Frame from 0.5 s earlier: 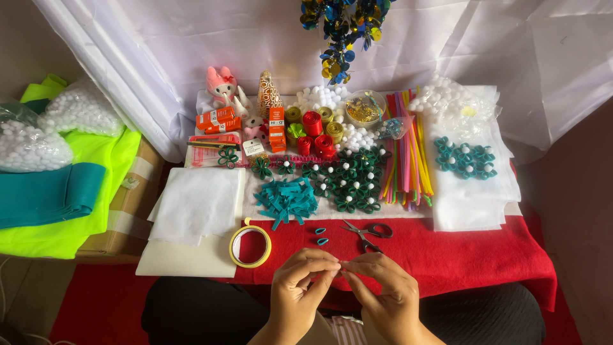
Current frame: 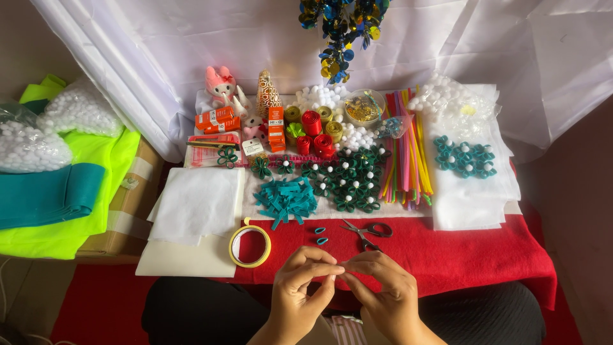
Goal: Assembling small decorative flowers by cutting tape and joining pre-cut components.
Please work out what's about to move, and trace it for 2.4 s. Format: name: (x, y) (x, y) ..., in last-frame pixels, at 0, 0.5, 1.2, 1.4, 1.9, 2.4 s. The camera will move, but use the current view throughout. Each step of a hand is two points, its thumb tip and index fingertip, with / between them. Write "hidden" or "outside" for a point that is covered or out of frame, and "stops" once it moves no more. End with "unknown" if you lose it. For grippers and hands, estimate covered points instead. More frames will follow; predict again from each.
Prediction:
small teal ribbon petal: (342, 267) (341, 266) (328, 245) stops
yellow tape roll: (250, 246) (250, 246) (250, 246) (250, 246) (252, 239) (281, 255)
small black-handled scissors: (367, 235) (367, 235) (367, 235) (369, 235) (383, 241) (374, 255)
left hand: (336, 281)/(343, 271) (335, 276)/(335, 267) (323, 252)/(324, 250) (326, 253)/(326, 245) (269, 250)/(247, 214) (291, 280)/(281, 231)
right hand: (343, 280)/(345, 269) (347, 275)/(351, 270) (374, 251)/(375, 231) (377, 253)/(380, 229) (389, 259)/(394, 246) (376, 273)/(379, 261)

